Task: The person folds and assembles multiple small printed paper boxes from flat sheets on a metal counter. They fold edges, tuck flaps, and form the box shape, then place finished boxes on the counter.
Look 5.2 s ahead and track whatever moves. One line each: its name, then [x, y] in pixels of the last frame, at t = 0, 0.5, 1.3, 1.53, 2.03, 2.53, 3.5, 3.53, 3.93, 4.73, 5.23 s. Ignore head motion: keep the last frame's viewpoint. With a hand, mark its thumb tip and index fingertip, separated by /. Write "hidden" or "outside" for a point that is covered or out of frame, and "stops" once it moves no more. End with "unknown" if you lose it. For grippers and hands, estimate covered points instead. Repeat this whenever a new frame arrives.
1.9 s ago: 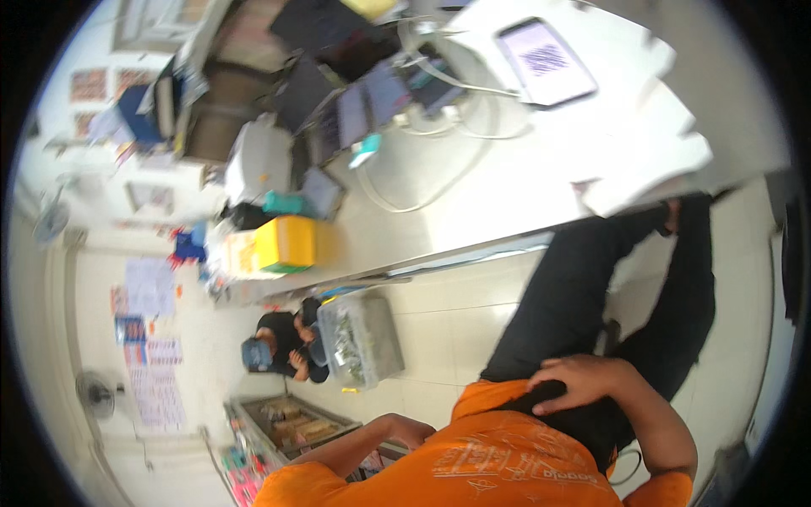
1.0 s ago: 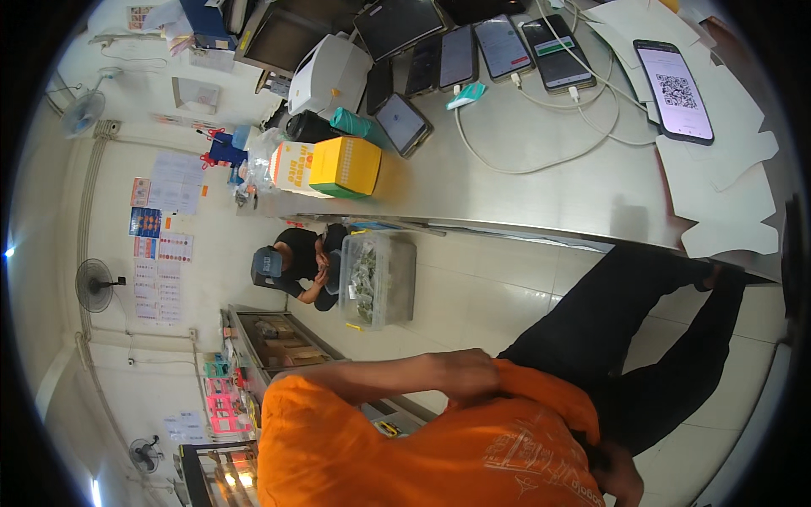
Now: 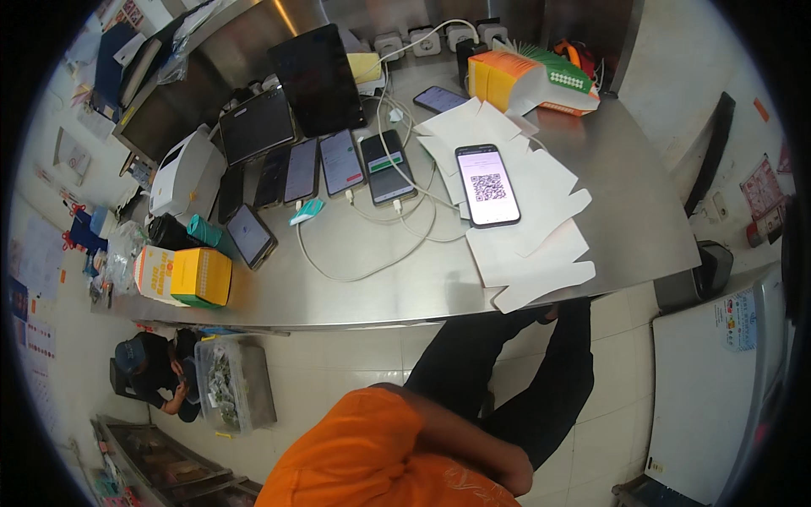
printed paper box sheet: [520, 222] [520, 222] [520, 222] [520, 222] [520, 222] [520, 222] [520, 222] [520, 222] [515, 203] [513, 101] [626, 351]
left hand: [501, 492]/[500, 490] [392, 449]/[394, 447] [364, 462]/[370, 468] [390, 453]/[390, 461] [392, 448]/[395, 458] outside [439, 378]/[449, 366] [469, 359]/[477, 347] [553, 193]/[547, 188] [503, 65]/[499, 68] [521, 431]/[551, 428]
right hand: [525, 493]/[527, 481] outside/[514, 502] outside outside [492, 496]/[483, 504] [472, 471]/[464, 451] [490, 446]/[485, 435] [489, 445]/[483, 435] [478, 435]/[471, 426] [504, 408]/[492, 399] [613, 396]/[610, 369]

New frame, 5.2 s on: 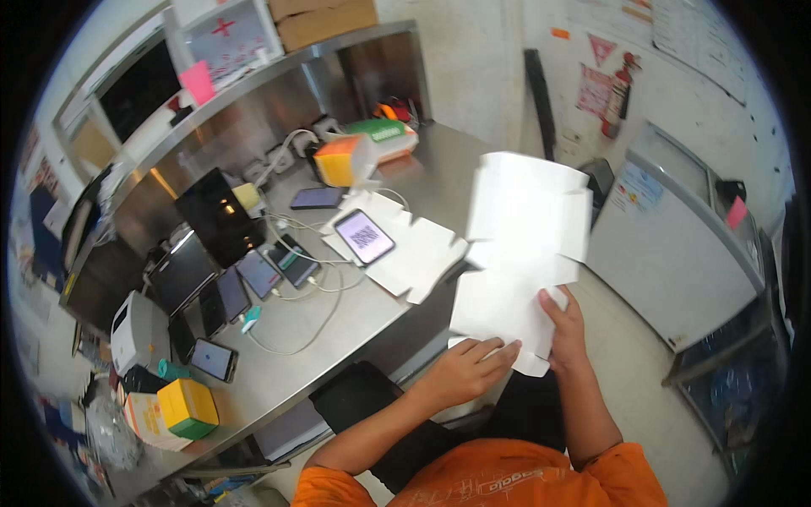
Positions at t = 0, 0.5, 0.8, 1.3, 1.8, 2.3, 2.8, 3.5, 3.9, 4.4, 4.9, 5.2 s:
printed paper box sheet: [522, 260] [485, 327] [474, 344] [475, 332] [461, 351] [457, 352] [459, 346] [474, 371] [466, 364] stops
left hand: [501, 369]/[518, 347] [521, 354]/[519, 344] [501, 352]/[498, 343] [485, 353]/[486, 344] [481, 355]/[479, 346] [478, 356]/[478, 348] [471, 349]/[469, 349] [465, 346]/[463, 342] [477, 350]/[476, 344] stops
right hand: [546, 296]/[532, 286] [536, 358]/[539, 344] [511, 356]/[517, 342] [500, 347]/[499, 342] [487, 350]/[487, 348] [482, 354]/[481, 351] [480, 350]/[474, 343] [489, 352]/[481, 342] [484, 347]/[483, 346] [484, 346]/[483, 343] [482, 347]/[482, 344] [478, 354]/[477, 347]

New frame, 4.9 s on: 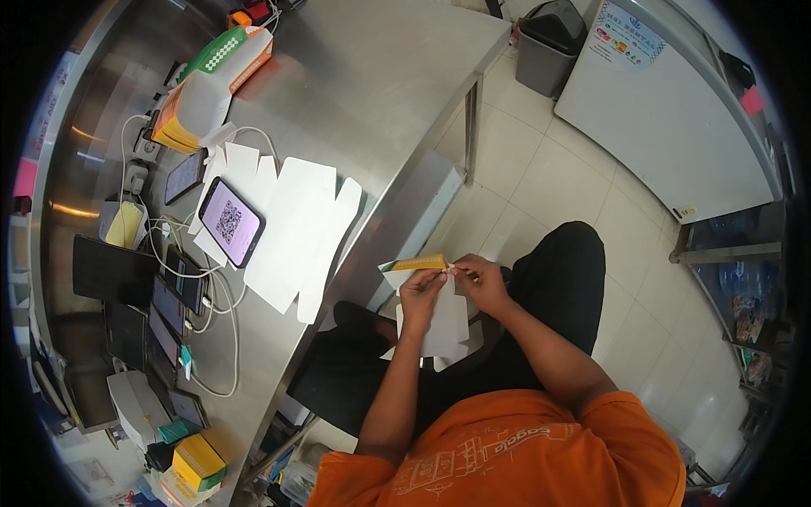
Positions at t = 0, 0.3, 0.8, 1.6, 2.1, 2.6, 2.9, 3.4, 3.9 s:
printed paper box sheet: [441, 292] [438, 288] [451, 292] [469, 267] [475, 252] [471, 252] [470, 253] [462, 250] [446, 270]
left hand: [443, 276]/[443, 269] [443, 275]/[441, 268] [420, 268]/[432, 261] [449, 273]/[447, 267] [443, 271]/[442, 266] [446, 272]/[447, 263] stops
right hand: [453, 273]/[451, 267] [450, 281]/[446, 274] [467, 259]/[468, 246] [462, 263]/[456, 258] [452, 273]/[446, 266] [454, 273]/[452, 262] [455, 274]/[453, 262] [453, 269]/[445, 265] [454, 267]/[443, 265]

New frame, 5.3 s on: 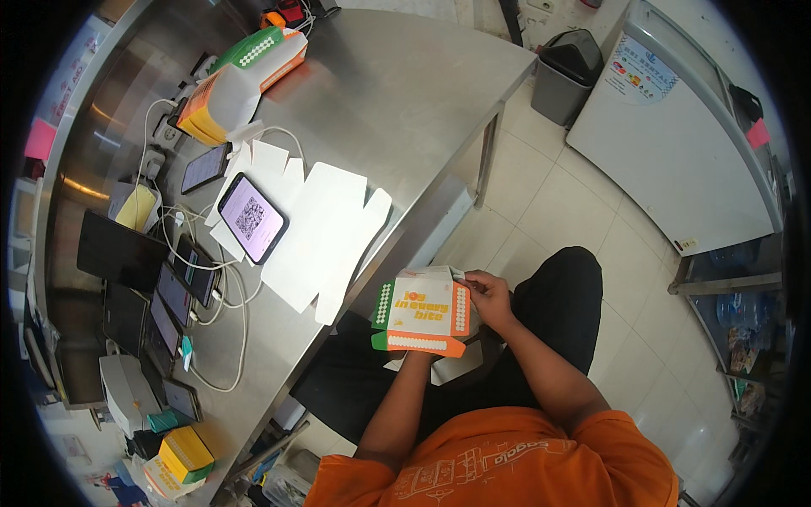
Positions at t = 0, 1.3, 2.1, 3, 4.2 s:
printed paper box sheet: [423, 311] [427, 315] [439, 291] [440, 298] [444, 289]
left hand: [448, 301]/[443, 291] [431, 295]/[433, 286] [461, 307]/[458, 301] [449, 286]/[447, 282] [451, 290]/[452, 282]

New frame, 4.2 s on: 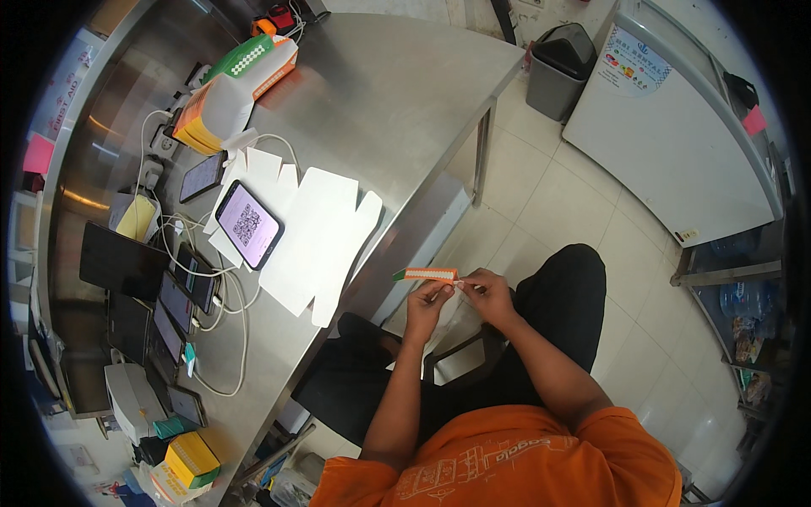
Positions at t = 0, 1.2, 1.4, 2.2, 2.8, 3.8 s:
printed paper box sheet: [444, 289] [454, 310] [451, 299] [476, 290] [485, 286] [466, 306]
left hand: [451, 290]/[451, 282] [423, 280]/[432, 285] [420, 278]/[411, 273] [452, 286]/[451, 280] [455, 289]/[455, 284] [430, 279]/[428, 280]
right hand: [460, 286]/[458, 280] [476, 272]/[468, 278] [474, 277]/[470, 280] [461, 287]/[459, 280] [465, 283]/[461, 277] [491, 259]/[476, 266]

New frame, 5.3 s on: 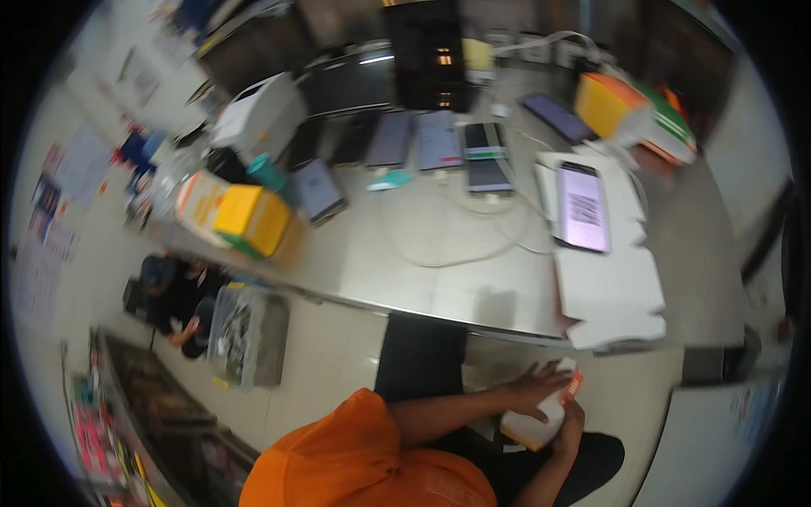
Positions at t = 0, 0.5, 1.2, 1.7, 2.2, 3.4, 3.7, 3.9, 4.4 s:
printed paper box sheet: [542, 408] [553, 387] [513, 395] [191, 232] [221, 217] [233, 220] stops
printed paper box sheet: [602, 257] [602, 257] [602, 257] [602, 257] [602, 257] [602, 257] [603, 252] [591, 247] [607, 208]
left hand: [547, 409]/[570, 373] [558, 367]/[569, 352] [455, 456]/[510, 380] [196, 246]/[154, 208] [204, 220]/[187, 207] [200, 216]/[193, 208] [604, 333]/[610, 264] [603, 326]/[596, 271] [604, 197]/[594, 189]
right hand: [571, 395]/[561, 390] [580, 383]/[567, 377] [547, 426]/[533, 404] [241, 281]/[214, 216] [247, 247]/[224, 213] [452, 396]/[449, 386] [529, 416]/[527, 407] [512, 431]/[509, 420] [565, 419]/[563, 408]

